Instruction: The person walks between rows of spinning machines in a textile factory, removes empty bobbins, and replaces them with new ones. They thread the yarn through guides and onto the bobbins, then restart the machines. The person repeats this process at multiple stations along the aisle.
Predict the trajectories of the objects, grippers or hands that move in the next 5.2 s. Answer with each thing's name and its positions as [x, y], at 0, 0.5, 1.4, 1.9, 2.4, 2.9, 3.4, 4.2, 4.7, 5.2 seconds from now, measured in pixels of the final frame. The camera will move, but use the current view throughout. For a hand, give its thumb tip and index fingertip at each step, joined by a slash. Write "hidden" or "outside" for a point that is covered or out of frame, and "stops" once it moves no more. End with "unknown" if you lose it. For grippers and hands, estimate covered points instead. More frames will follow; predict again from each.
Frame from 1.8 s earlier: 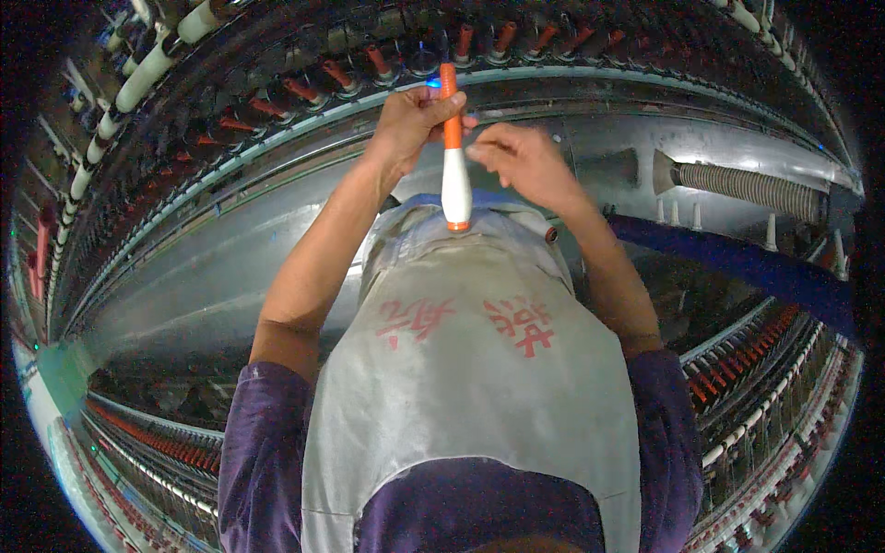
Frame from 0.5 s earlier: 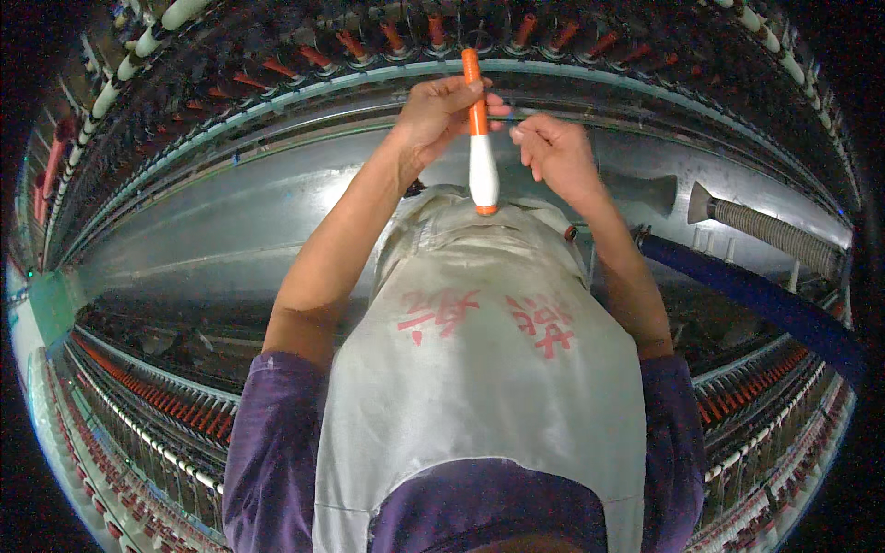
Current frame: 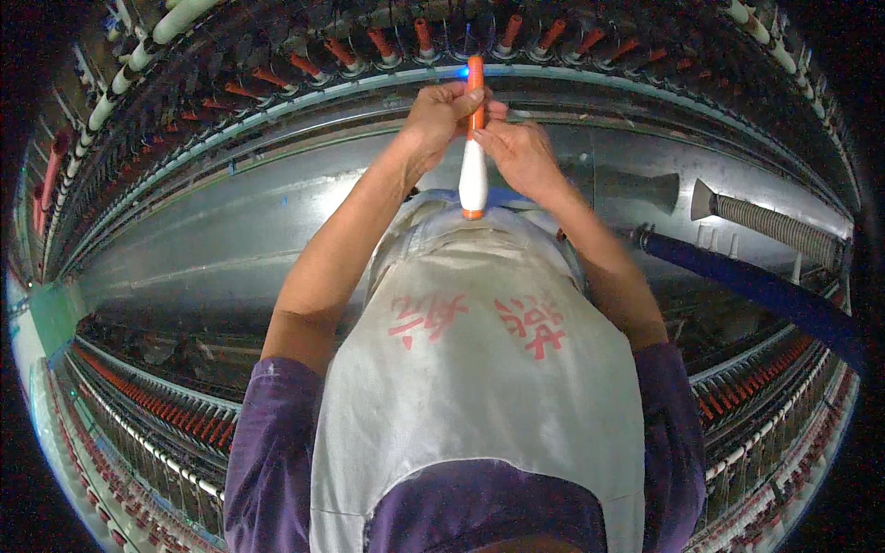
orange bobbin with white yarn: [474, 137] [471, 136] [458, 134] [448, 133] [428, 141] [401, 103] [436, 132] [498, 136] [402, 103] [322, 149]
left hand: [482, 89]/[492, 99] [474, 89]/[484, 98] [459, 85]/[472, 93] [436, 83]/[462, 83] [410, 56]/[434, 72] [372, 21]/[389, 41] [440, 41]/[450, 70] [515, 82]/[527, 121] [422, 94]/[413, 124] [362, 144]/[344, 134]
right hand: [476, 137]/[483, 138] [487, 123]/[493, 128] [470, 126]/[476, 132] [475, 125]/[473, 131] [436, 123]/[430, 163] [490, 150]/[500, 109] [442, 144]/[453, 135] [587, 39]/[587, 34] [440, 151]/[435, 141] [524, 95]/[510, 87]

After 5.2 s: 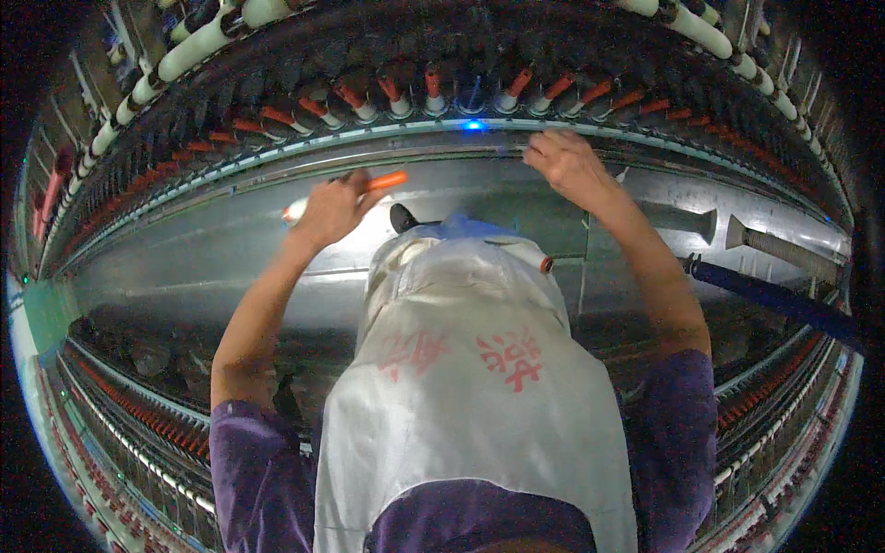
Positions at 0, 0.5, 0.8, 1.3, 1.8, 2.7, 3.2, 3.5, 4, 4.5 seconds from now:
orange bobbin with white yarn: [346, 195] [387, 174] [422, 177] [469, 188] [294, 214] [266, 202] [440, 132] [466, 85] [475, 85] [470, 94]
left hand: [388, 194]/[368, 180] [361, 128]/[399, 149] [401, 126]/[447, 136] [474, 157]/[482, 181] [308, 211]/[298, 211] [264, 181]/[266, 188] [445, 130]/[442, 116] [472, 86]/[465, 76] [481, 79]/[472, 72] [479, 93]/[470, 82]
right hand: [546, 155]/[535, 146] [458, 178]/[451, 181] [413, 182]/[424, 175] [523, 105]/[517, 96] [561, 139]/[557, 131] [484, 124]/[478, 119] [507, 125]/[495, 118] [569, 104]/[555, 90] [602, 80]/[580, 67] outside

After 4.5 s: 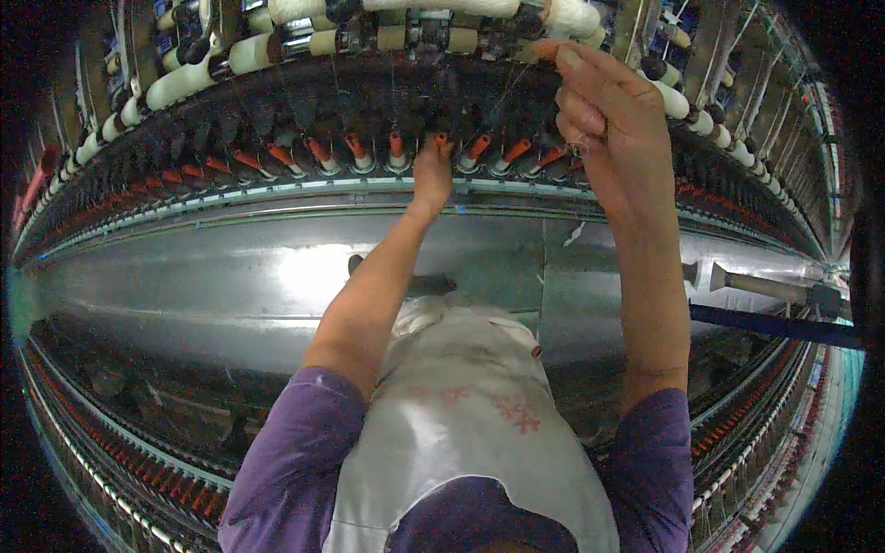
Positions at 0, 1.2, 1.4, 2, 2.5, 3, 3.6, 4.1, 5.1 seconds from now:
white clearer roller: [394, 4] [179, 19] outside [370, 83] [474, 4] [474, 4] [474, 4] [474, 4] [365, 42]
left hand: [448, 147]/[440, 136] outside [232, 8]/outside [377, 109]/[436, 58] [422, 35]/outside [466, 145]/[466, 108] [663, 280]/[658, 269] [587, 220]/[581, 217] [396, 21]/[408, 31]
right hand: [568, 59]/[537, 46] [497, 131]/[495, 128] [481, 0]/[490, 2] [503, 66]/[526, 75] [497, 394]/[500, 388] [551, 383]/[553, 383] [662, 372]/[656, 373] [694, 343]/[690, 345] [666, 299]/[666, 301]

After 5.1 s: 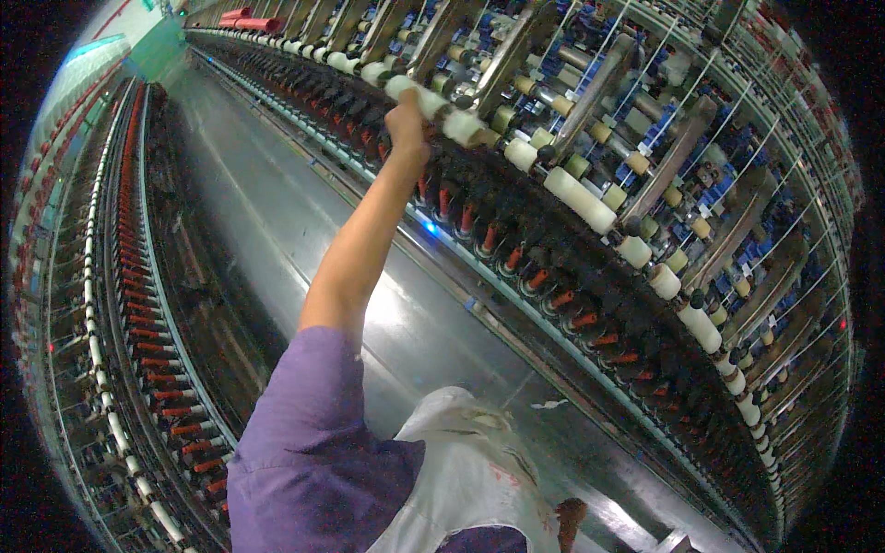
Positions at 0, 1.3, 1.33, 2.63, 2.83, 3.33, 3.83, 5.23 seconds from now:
left hand: [408, 87]/[420, 98] [516, 449]/[516, 444] [524, 449]/[523, 444] outside outside [683, 520]/[682, 518] unknown
right hand: [562, 487]/[561, 491] [508, 531]/[510, 530] [509, 537]/[510, 537] outside outside unknown

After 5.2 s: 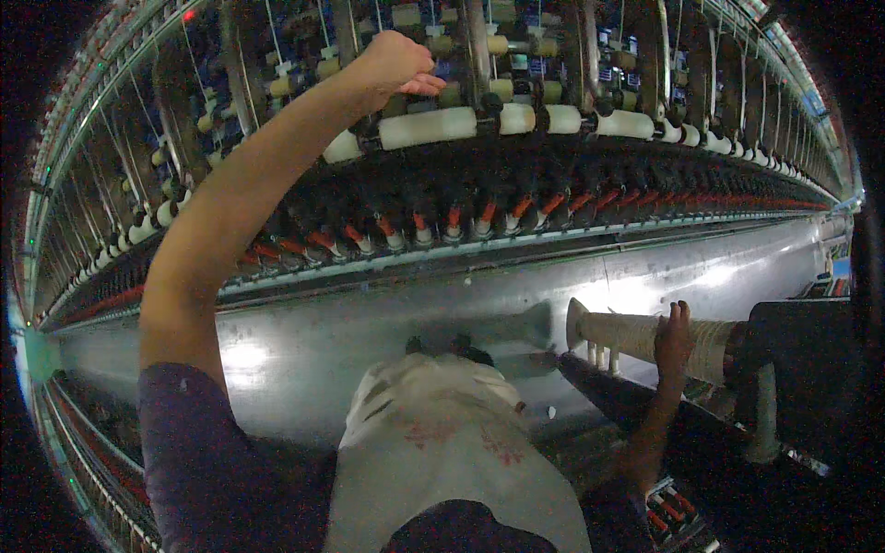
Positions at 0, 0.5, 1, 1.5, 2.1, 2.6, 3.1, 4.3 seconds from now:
orange bobbin with white yarn: [454, 221] [454, 221] [454, 221] [454, 221] [454, 221] [458, 214] [427, 200] [410, 311]
left hand: [432, 76]/[436, 68] [407, 82]/[400, 88] [414, 76]/[407, 86] [420, 70]/[417, 82] [451, 127]/[435, 120] [467, 237]/[450, 218] [443, 203]/[432, 192] [356, 271]/[371, 265]
right hand: [666, 321]/[676, 306] [680, 295]/[687, 283] [679, 288]/[684, 277] [666, 308]/[673, 297] [659, 330]/[666, 319] [629, 327]/[631, 319] [618, 325]/[620, 315] [450, 310]/[450, 319]

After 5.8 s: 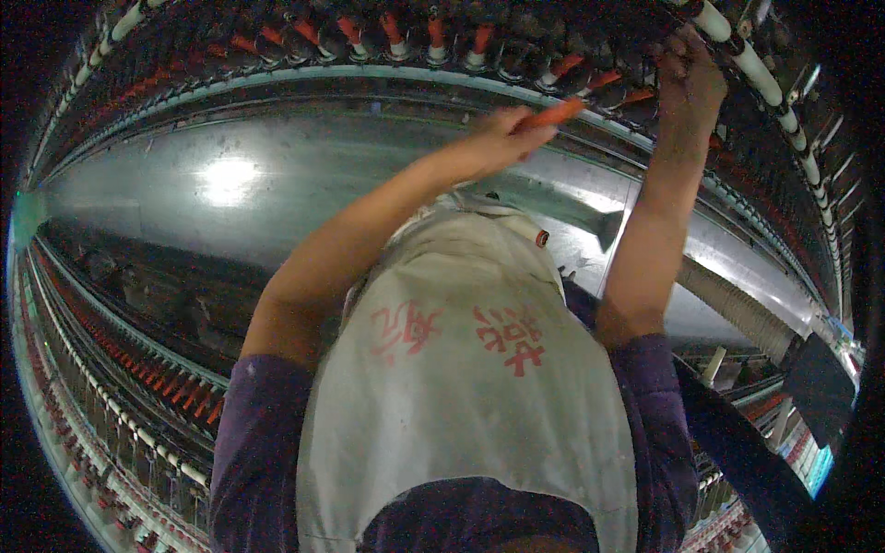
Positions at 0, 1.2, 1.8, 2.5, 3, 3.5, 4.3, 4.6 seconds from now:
orange bobbin with white yarn: [532, 126] [234, 177] [510, 44] [514, 54] [509, 62] stops
white clearer roller: outside outside outside outside outside [458, 104] outside outside
left hand: [541, 132]/[530, 137] [234, 151]/[235, 161] [507, 76]/[506, 56] [524, 58]/[517, 43] outside [479, 133]/[509, 108] [299, 3]/outside [508, 91]/[497, 61]
right hand: [629, 56]/[625, 54] [518, 95]/[518, 82] [658, 45]/[630, 31] unknown

